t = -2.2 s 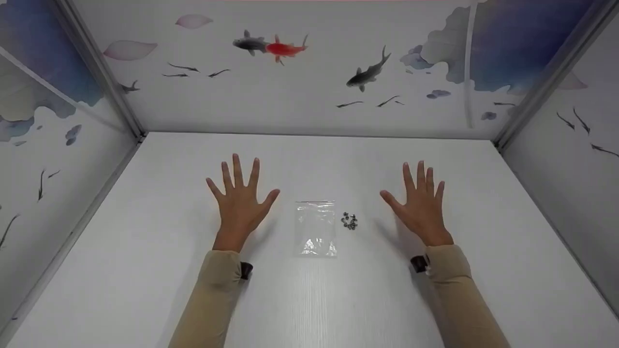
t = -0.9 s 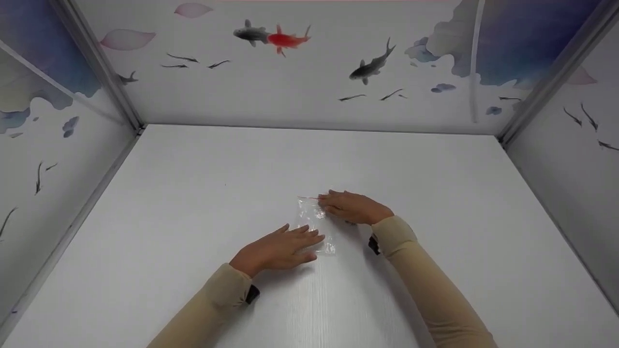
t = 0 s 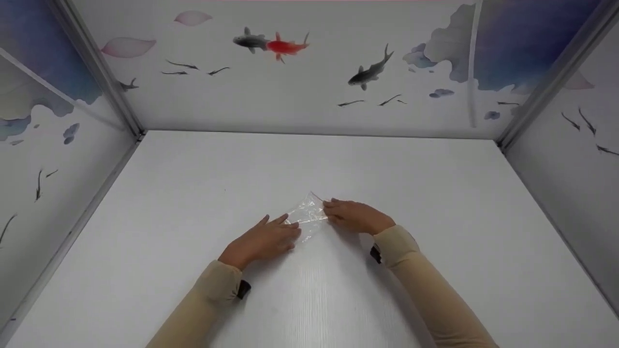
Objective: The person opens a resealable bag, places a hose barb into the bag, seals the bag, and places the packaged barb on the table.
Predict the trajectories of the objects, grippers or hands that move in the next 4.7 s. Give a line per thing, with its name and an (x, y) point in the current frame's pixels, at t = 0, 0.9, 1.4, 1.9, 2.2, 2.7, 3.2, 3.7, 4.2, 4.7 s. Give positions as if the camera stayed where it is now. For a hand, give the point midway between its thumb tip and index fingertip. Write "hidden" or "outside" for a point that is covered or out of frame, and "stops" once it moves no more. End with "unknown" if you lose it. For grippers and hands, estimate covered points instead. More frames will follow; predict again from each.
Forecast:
left hand: (303, 238) (289, 227) (290, 227) (308, 216) (322, 217) (327, 220) (326, 221) (327, 225) (324, 221) (323, 222)
right hand: (330, 213) (332, 230) (331, 233) (333, 217) (337, 210) (337, 213) (333, 214) stops

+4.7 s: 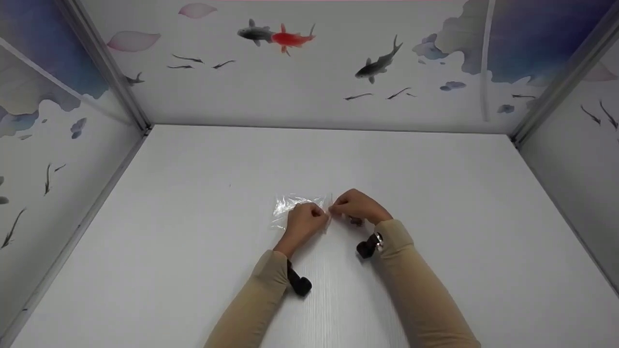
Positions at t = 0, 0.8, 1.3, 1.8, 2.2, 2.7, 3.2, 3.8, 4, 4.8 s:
clear resealable plastic bag: (301, 210) (303, 211) (302, 210) (303, 211) (309, 212) (313, 212) stops
left hand: (328, 218) (329, 219) (328, 215) (328, 215) (324, 212) (316, 211) (312, 216) (305, 217) (307, 217) (320, 210)

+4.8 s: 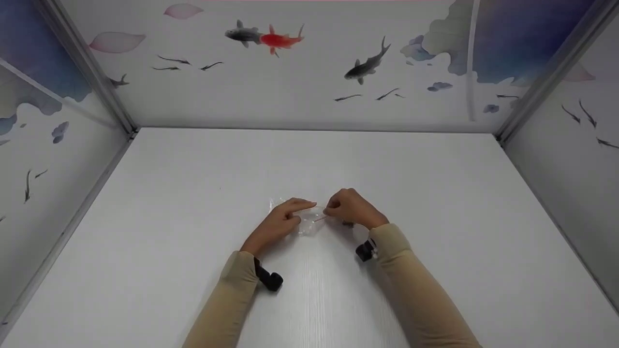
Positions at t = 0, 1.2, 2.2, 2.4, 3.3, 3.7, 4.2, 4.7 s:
small metal hose barb: hidden hidden hidden hidden (349, 211) (340, 206) (324, 207) (308, 213)
right hand: (330, 215) (344, 210) (356, 216) (356, 216) (354, 212) (346, 210) (331, 211) (327, 212)

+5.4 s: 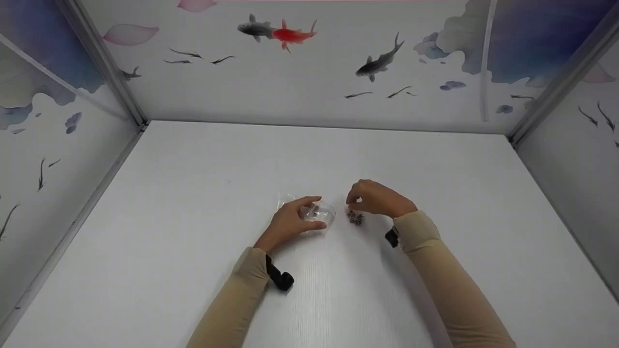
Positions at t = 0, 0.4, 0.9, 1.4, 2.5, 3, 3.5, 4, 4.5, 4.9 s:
small metal hose barb: hidden hidden hidden (350, 213) (346, 206) (339, 203) (329, 205) (327, 213) hidden hidden
right hand: (353, 209) (355, 211) (355, 213) (354, 212) (352, 207) (345, 204) (335, 206) (331, 208) (339, 210) (349, 212)

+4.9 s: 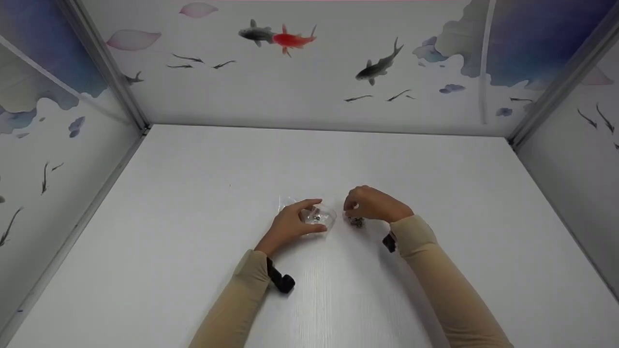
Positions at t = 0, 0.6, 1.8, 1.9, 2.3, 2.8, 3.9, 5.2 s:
small metal hose barb: hidden hidden hidden hidden (348, 220) (342, 213) (327, 211) hidden
right hand: (350, 215) (352, 221) (353, 220) (353, 220) (351, 218) (347, 213) (333, 212) (353, 222)

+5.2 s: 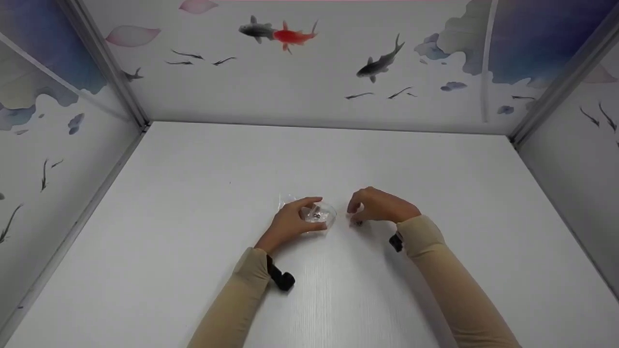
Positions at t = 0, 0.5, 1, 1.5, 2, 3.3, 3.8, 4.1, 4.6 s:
small metal hose barb: hidden hidden (351, 223) (348, 215) (340, 211) hidden hidden hidden hidden
right hand: (353, 220) (356, 222) (355, 221) (353, 218) (344, 212) (342, 212) (357, 212) (362, 215) (365, 218)

